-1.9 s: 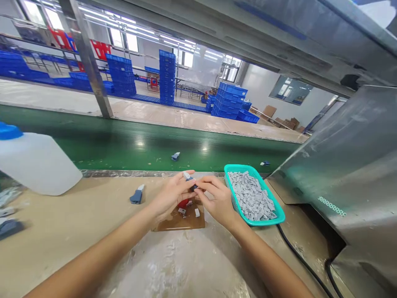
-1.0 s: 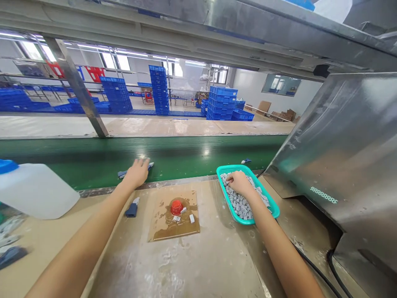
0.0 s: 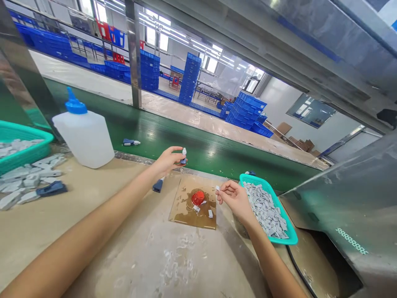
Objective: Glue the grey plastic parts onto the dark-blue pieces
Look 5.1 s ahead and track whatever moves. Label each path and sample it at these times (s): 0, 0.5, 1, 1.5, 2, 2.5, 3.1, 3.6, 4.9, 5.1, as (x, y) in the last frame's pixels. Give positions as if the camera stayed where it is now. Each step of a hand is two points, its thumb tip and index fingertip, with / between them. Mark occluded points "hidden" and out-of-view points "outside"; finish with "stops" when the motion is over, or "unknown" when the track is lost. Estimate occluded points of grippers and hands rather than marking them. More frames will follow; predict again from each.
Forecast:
dark-blue piece with grey tip: (184, 156) (194, 166) (196, 167) (196, 163) (202, 172) (211, 181) (219, 183) (217, 178) (169, 154) (169, 154)
dark-blue piece with grey tip: (250, 174) (250, 174) (250, 174) (250, 174) (250, 174) (250, 174) (250, 174) (250, 174) (182, 148) (171, 144)
small grey plastic part: (218, 189) (209, 192) (204, 195) (207, 191) (209, 193) (219, 184) (220, 187) hidden hidden hidden
left hand: (186, 156)/(184, 150) (203, 164)/(206, 161) (205, 165)/(204, 162) (208, 169)/(203, 164) (208, 180)/(208, 175) (214, 188)/(213, 183) (221, 191)/(220, 188) (215, 187)/(218, 177) unknown
right hand: (217, 192)/(222, 192) (211, 195)/(208, 193) (207, 196)/(202, 195) (212, 193)/(206, 192) (213, 193)/(209, 193) (220, 187)/(218, 184) (220, 190)/(219, 189) (216, 191)/(212, 190) (249, 194)/(247, 191) (249, 195)/(250, 193)

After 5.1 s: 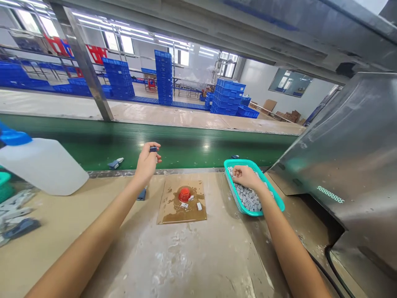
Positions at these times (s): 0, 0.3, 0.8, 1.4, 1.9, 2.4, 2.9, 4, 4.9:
dark-blue piece with grey tip: (153, 149) (183, 166) (186, 173) (173, 167) (175, 168) (175, 165) (182, 172) (190, 169) (165, 154)
dark-blue piece with grey tip: (235, 156) (235, 156) (235, 156) (235, 156) (235, 156) (235, 156) (235, 156) (235, 156) (163, 154)
small grey plastic part: hidden (220, 173) (196, 176) (187, 192) (187, 191) (186, 190) (195, 178) hidden hidden
left hand: (158, 155)/(161, 147) (194, 171)/(192, 161) (200, 181)/(200, 174) (179, 173)/(182, 167) (183, 171)/(182, 167) (183, 168)/(182, 161) (189, 179)/(191, 173) (199, 170)/(199, 168) (157, 160)/(154, 151)
right hand: (235, 179)/(235, 177) (218, 173)/(219, 173) (201, 183)/(195, 181) (191, 194)/(188, 196) (191, 192)/(187, 196) (190, 191)/(187, 197) (197, 182)/(194, 181) (203, 180)/(196, 182) (236, 172)/(228, 172)

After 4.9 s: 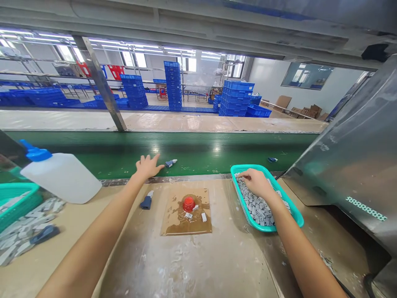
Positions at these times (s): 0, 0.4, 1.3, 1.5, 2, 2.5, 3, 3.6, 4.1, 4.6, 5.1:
dark-blue piece with grey tip: (161, 164) (143, 163) (175, 189) (177, 192) (162, 175) (167, 175) (169, 177) (174, 190) (176, 188) (176, 193) (164, 172)
small grey plastic part: hidden (239, 174) (203, 190) (191, 195) (189, 201) (189, 200) (192, 197) (198, 188) hidden hidden hidden
left hand: (163, 167)/(161, 158) (144, 165)/(149, 160) (197, 196)/(192, 198) (194, 198)/(194, 193) (173, 173)/(177, 168) (178, 170)/(181, 169) (183, 177)/(183, 174) (192, 192)/(190, 186) (198, 184)/(200, 178) (200, 187)/(201, 185) (173, 169)/(175, 163)
right hand: (244, 178)/(236, 178) (244, 175)/(235, 173) (198, 197)/(190, 198) (199, 195)/(192, 199) (194, 201)/(188, 206) (194, 200)/(188, 205) (196, 199)/(190, 205) (202, 189)/(196, 190) (200, 192)/(196, 189) (200, 195)/(192, 197) (243, 183)/(236, 176)

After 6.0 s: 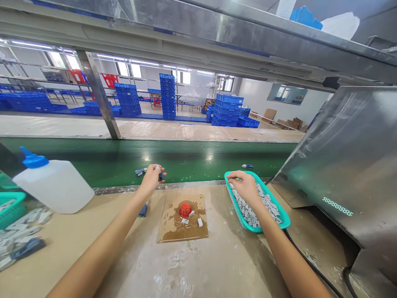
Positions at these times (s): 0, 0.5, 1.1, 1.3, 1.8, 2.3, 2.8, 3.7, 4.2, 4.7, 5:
dark-blue piece with grey tip: (160, 174) (172, 194) (168, 190) (166, 194) (156, 184) (158, 175) (164, 180) (183, 191) (166, 180) (151, 171) (151, 171)
dark-blue piece with grey tip: (247, 166) (247, 166) (247, 166) (247, 166) (247, 166) (247, 166) (247, 166) (247, 166) (247, 166) (196, 170) (169, 172)
small grey plastic part: hidden hidden (193, 195) (190, 204) (187, 205) (186, 206) (187, 204) (193, 197) hidden hidden hidden
left hand: (164, 171)/(165, 170) (200, 201)/(202, 196) (199, 200)/(194, 194) (194, 208)/(193, 192) (179, 193)/(180, 187) (175, 177)/(181, 172) (180, 186)/(179, 177) (193, 198)/(191, 192) (171, 176)/(176, 164) (160, 176)/(173, 166) (163, 176)/(166, 174)
right hand: (229, 180)/(224, 179) (203, 199)/(193, 199) (200, 198)/(195, 201) (197, 203)/(190, 211) (194, 204)/(188, 208) (192, 206)/(186, 212) (193, 204)/(188, 209) (197, 198)/(190, 197) (227, 182)/(220, 174) (238, 191)/(229, 190) (235, 183)/(228, 181)

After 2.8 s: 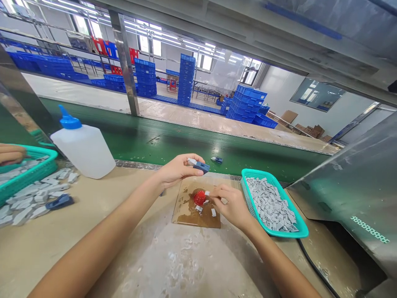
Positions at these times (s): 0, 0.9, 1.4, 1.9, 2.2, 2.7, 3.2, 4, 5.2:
dark-blue piece with grey tip: (198, 166) (212, 180) (195, 166) (179, 154) (179, 154) (179, 154) (179, 154) (179, 154) hidden
dark-blue piece with grey tip: (217, 160) (217, 160) (217, 160) (197, 159) (187, 158) (201, 161) (218, 179) (212, 177) (202, 171)
small grey plastic part: (207, 193) (217, 187) hidden hidden hidden hidden hidden hidden hidden
small grey plastic part: hidden hidden hidden hidden hidden (243, 172) (226, 185) (218, 186) (207, 190)
left hand: (206, 174)/(204, 165) (217, 189)/(214, 182) (191, 162)/(197, 152) (177, 160)/(190, 153) (180, 161)/(183, 160) (195, 168)/(193, 160) (230, 184)/(218, 184) (222, 181)/(212, 181) (207, 178)/(204, 171)
right hand: (213, 194)/(207, 198) (221, 189)/(214, 187) (248, 179)/(241, 170) (254, 190)/(244, 187) (253, 181)/(245, 178) (241, 175)/(237, 167) (224, 186)/(225, 185) (224, 187)/(217, 191) (211, 193)/(206, 199)

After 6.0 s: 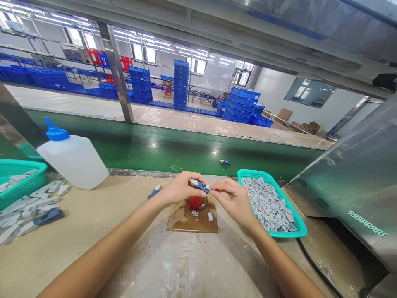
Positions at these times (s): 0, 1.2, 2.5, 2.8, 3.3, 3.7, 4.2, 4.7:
dark-blue piece with grey tip: (200, 185) (203, 187) (158, 154) (145, 157) stops
dark-blue piece with grey tip: (225, 162) (225, 162) (225, 162) (188, 158) (181, 167) (205, 183) (200, 182) (182, 173)
small grey plastic part: hidden hidden hidden hidden hidden (223, 185) (213, 188) (202, 196)
left hand: (207, 194)/(209, 190) (214, 182)/(210, 179) (162, 159)/(161, 150) (179, 160)/(178, 160) (182, 162)/(182, 156) (221, 186)/(220, 190) (214, 189)/(215, 190) (196, 162)/(196, 171)
right hand: (212, 190)/(207, 190) (213, 196)/(209, 194) (251, 190)/(244, 190) (251, 190)/(243, 193) (249, 188)/(242, 189) (225, 188)/(218, 183) (219, 190)/(213, 192) (208, 198)/(202, 199)

